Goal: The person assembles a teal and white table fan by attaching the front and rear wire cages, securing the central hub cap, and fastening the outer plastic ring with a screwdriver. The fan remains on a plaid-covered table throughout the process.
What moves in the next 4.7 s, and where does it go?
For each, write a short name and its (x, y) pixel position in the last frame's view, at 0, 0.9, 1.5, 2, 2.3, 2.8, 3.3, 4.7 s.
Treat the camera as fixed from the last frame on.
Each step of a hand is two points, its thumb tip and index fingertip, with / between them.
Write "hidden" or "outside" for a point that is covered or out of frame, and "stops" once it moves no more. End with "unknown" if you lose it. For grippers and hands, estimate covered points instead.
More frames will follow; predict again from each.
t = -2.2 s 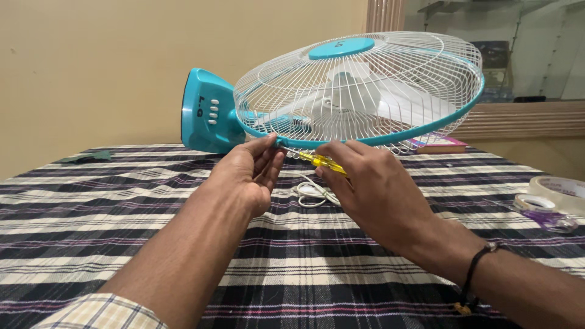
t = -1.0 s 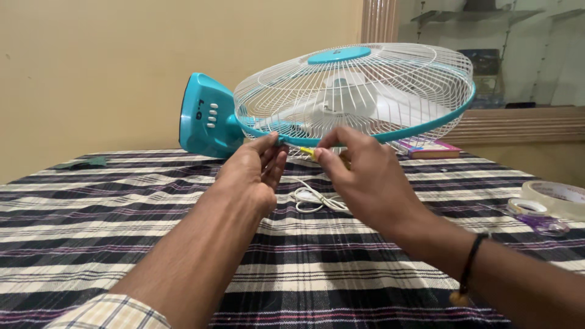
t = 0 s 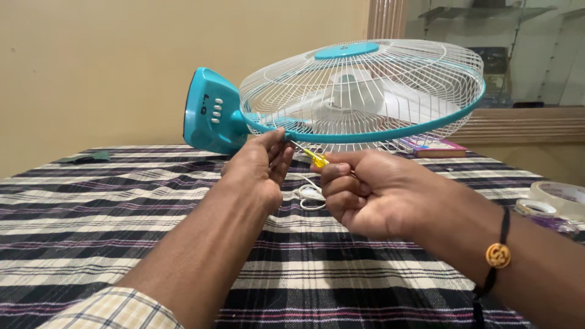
yellow-handled screwdriver: (319, 160) (333, 120) (334, 152) (332, 153) (329, 157) (327, 150) (326, 162) (330, 152)
right hand: (332, 155)/(336, 166) (350, 130)/(347, 118) (337, 160)/(338, 151) (329, 160)/(332, 152) (329, 167)/(330, 155) (331, 155)/(331, 155) (342, 158)/(334, 163) (332, 159)/(331, 147)

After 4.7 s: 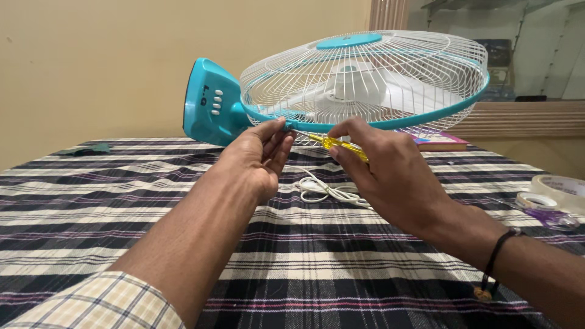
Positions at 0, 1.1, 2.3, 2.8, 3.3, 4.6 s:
yellow-handled screwdriver: (331, 143) (324, 152) (333, 144) (329, 142) (325, 141) (341, 103)
right hand: (333, 150)/(333, 138) (347, 148)/(337, 160) (332, 152)/(332, 138) (335, 141)/(330, 149) (328, 147)/(329, 142) (353, 111)/(352, 106)

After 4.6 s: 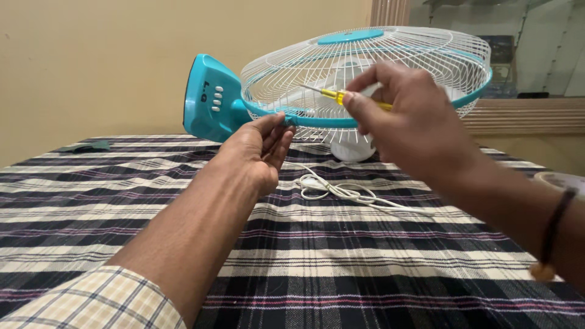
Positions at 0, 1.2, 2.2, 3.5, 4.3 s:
yellow-handled screwdriver: (342, 97) (327, 140) (328, 142) (321, 141) (320, 157)
right hand: (354, 105)/(353, 100) (329, 145)/(330, 140) (346, 133)/(327, 157) (319, 148)/(325, 151) (332, 148)/(320, 162)

